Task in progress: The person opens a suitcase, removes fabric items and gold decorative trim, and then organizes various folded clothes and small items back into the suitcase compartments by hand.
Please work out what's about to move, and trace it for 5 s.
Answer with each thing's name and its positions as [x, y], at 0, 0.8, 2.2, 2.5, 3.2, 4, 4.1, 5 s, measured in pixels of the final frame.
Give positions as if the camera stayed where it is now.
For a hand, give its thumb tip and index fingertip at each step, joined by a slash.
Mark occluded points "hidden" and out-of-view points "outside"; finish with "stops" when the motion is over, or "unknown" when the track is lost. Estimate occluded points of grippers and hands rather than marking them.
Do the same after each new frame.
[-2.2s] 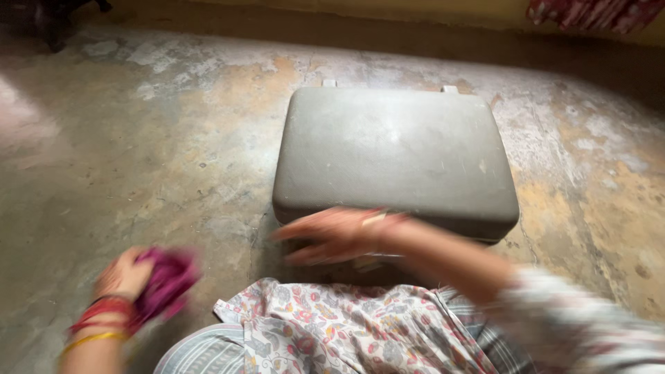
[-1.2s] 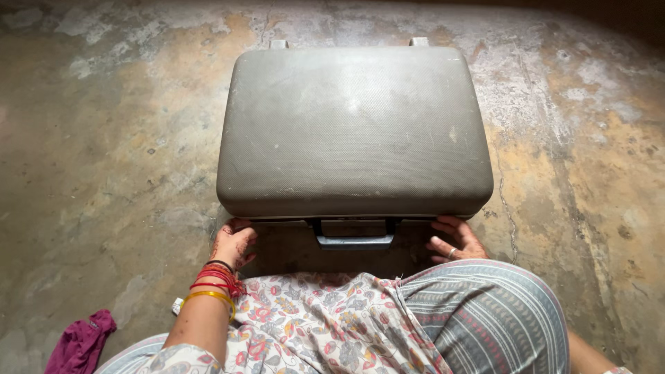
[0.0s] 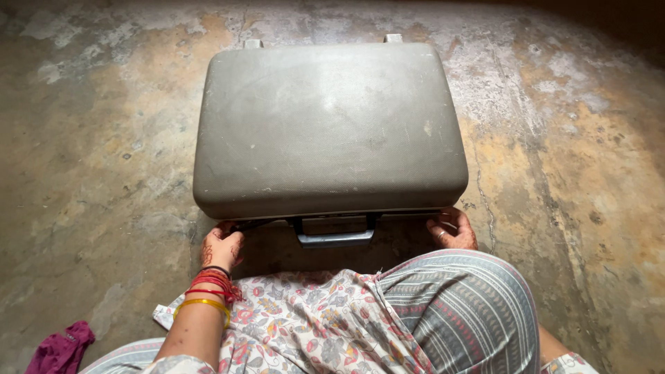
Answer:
grey hard-shell suitcase: [330, 133] [322, 131] [308, 139] [307, 136] [338, 132] [333, 113] [333, 106] [86, 83]
left hand: [240, 235]/[233, 222] [186, 217]/[197, 215] [168, 212]/[182, 215] [184, 203]/[170, 208] [278, 208]/[267, 183] [377, 201]/[370, 192] [393, 190]/[383, 184] outside
right hand: [431, 226]/[443, 211] [461, 210]/[452, 202] [461, 204]/[457, 201] [428, 238]/[426, 229] [440, 213]/[431, 208] [417, 201]/[408, 202] [433, 176]/[417, 183] [109, 40]/outside

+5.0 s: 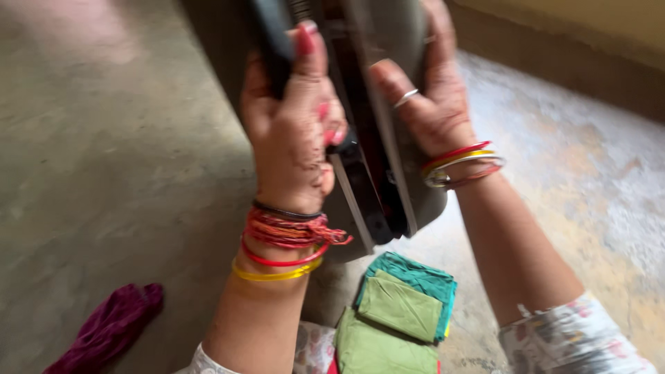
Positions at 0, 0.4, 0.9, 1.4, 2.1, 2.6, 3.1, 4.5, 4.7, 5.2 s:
grey hard-shell suitcase: [332, 104] [136, 170] [216, 156] [387, 153] [453, 199] [481, 194] [475, 162] [475, 199] [480, 197] [509, 199]
left hand: [311, 30]/[313, 46] [81, 199]/[117, 221] [194, 207]/[220, 221] [367, 217]/[377, 228] [424, 297]/[441, 299] [439, 206]/[440, 209] [489, 286]/[470, 266] [341, 173]/[324, 148] [363, 207]/[344, 171] [428, 242]/[420, 204]
right hand: [378, 75]/[417, 9] [202, 181]/[224, 127] [301, 209]/[309, 159] [478, 250]/[498, 203] [630, 240]/[594, 246] outside outside outside outside [652, 302]/outside

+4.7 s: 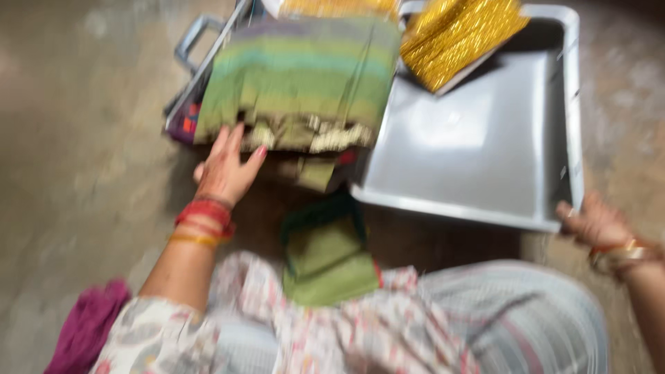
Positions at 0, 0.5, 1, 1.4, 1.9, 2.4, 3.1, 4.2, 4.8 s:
grey hard-shell suitcase: [379, 109] [391, 102] [385, 104] stops
card wound with gold fringe trim: [459, 39] [459, 39] [469, 8] [494, 13] [550, 21] outside [410, 97] [307, 148] [353, 270]
left hand: [263, 152]/[237, 124] [326, 164]/[310, 132] [339, 146]/[332, 127] [336, 146]/[328, 142] [340, 140]/[333, 130] [390, 77]/[366, 33] [317, 174]/[321, 161] [263, 161]/[273, 156] [291, 213]/[299, 211]
right hand: [559, 209]/[576, 208] [522, 153]/[539, 125] [454, 69]/[470, 71] [494, 39]/[497, 44] [533, 50]/[532, 54] [527, 61]/[524, 37] [448, 104]/[417, 106] [416, 154]/[385, 149] [365, 191]/[355, 161]

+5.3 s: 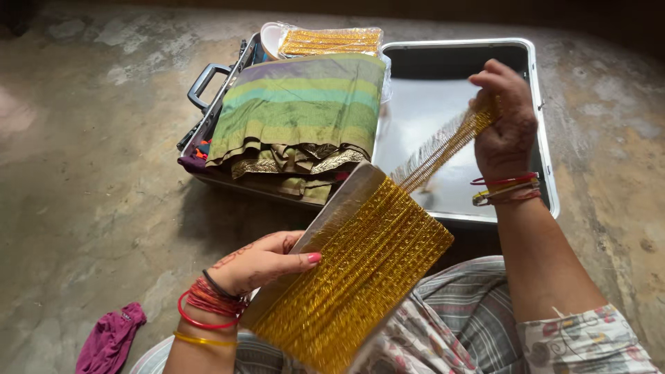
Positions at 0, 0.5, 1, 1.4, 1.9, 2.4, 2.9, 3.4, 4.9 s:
card wound with gold fringe trim: [348, 270] [256, 170] [219, 122] [190, 132] [179, 137] [176, 136] [219, 126] [353, 227] [415, 70]
left hand: [315, 257]/[331, 249] [230, 182]/[227, 167] [200, 166]/[181, 141] [180, 171]/[158, 152] [165, 176]/[138, 176] [142, 179]/[138, 163] [171, 168]/[178, 157] [293, 220]/[311, 193] [339, 223]/[328, 202]
right hand: [477, 102]/[473, 82] [324, 278]/[299, 270] [329, 239]/[322, 218] [325, 244]/[314, 222] [329, 258]/[296, 236] [322, 232]/[308, 216] [334, 241]/[332, 233] [412, 156]/[380, 156] [361, 54]/[370, 60]

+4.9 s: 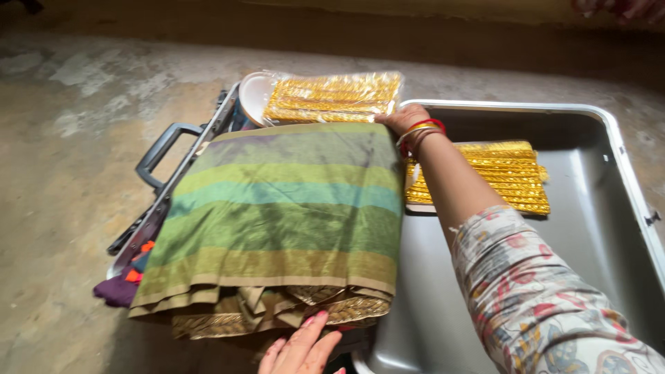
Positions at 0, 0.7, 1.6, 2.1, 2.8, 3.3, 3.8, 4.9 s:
gold trim in clear plastic packet: [332, 99] [459, 113] [485, 168] [485, 168] [485, 168] [485, 168] [485, 168] hidden
folded green striped sari: [281, 218] [281, 218] [280, 214] [456, 215] [470, 264] [490, 277] [389, 283] [389, 283]
left hand: [344, 368]/[330, 332] [336, 366]/[332, 327] [339, 360]/[335, 319] outside/[362, 354] outside/[368, 315] outside/[359, 330] outside/[356, 323] outside/[360, 333]
right hand: [378, 115]/[388, 121] [540, 116]/[547, 111] [348, 188]/[383, 139] [601, 185]/[630, 91] [512, 267]/[568, 223] [555, 294]/[573, 234] [379, 149]/[387, 157] [329, 213]/[341, 179]

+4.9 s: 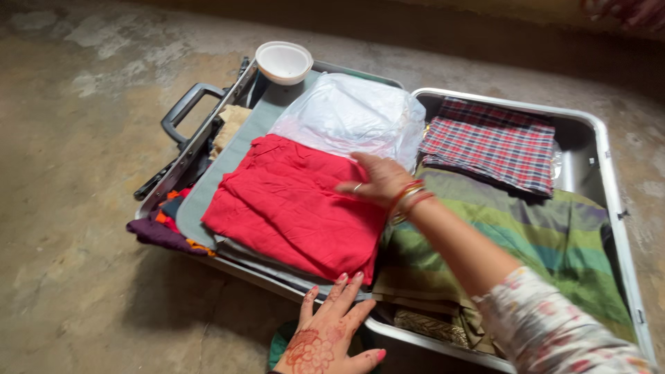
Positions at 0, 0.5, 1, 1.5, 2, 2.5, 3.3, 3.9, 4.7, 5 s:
folded red garment: [296, 208] [298, 209] [322, 195] [490, 265] stops
white plastic bag: [353, 116] [353, 116] [353, 116] [353, 116] [344, 104] [527, 114] [525, 110] [488, 162] [484, 153] [484, 153]
white disposable bowls: [284, 61] [284, 61] [284, 61] [284, 61] [284, 61] [284, 61] [284, 61] [284, 61] [403, 79] [548, 196]
left hand: [378, 360]/[367, 302] [378, 354]/[367, 301] [382, 353]/[372, 295] [383, 351]/[374, 296] [378, 328]/[385, 308] [359, 330]/[377, 307] [373, 328]/[379, 312] [374, 333]/[386, 317] [370, 327]/[386, 311] [369, 328]/[385, 310]
right hand: [343, 189]/[356, 156] [339, 201]/[349, 178] [373, 158]/[364, 131] [546, 242]/[549, 210] [389, 114]/[390, 113] [558, 50]/[544, 55] [561, 47]/[541, 33] [484, 111]/[485, 98] [415, 135]/[424, 105] [573, 153]/[582, 143]

